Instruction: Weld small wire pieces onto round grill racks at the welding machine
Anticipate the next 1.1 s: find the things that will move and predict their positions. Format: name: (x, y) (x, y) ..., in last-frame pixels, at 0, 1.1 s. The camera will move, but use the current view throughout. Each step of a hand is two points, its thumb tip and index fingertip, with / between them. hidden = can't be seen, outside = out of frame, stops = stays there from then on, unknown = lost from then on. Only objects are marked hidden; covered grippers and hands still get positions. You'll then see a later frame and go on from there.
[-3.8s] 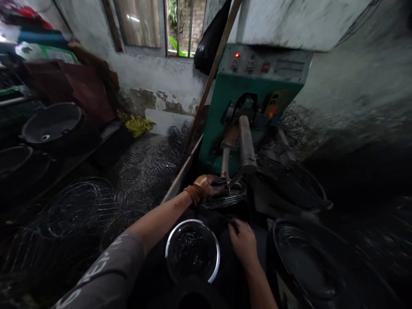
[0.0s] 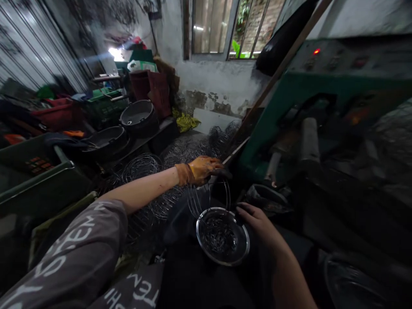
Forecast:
round wire grill rack: (209, 194) (222, 194)
left hand: (207, 179)/(227, 178) (205, 198)/(206, 194)

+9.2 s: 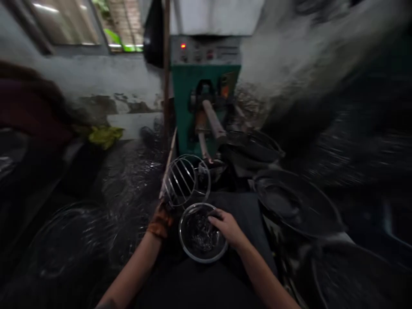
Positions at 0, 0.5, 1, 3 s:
round wire grill rack: hidden hidden (194, 183) (197, 168)
small wire piece: hidden (203, 201) (209, 202) (215, 189)
right hand: (209, 217)/(207, 218) (203, 200)/(201, 200) (210, 203)/(206, 205) (214, 190)/(211, 191)

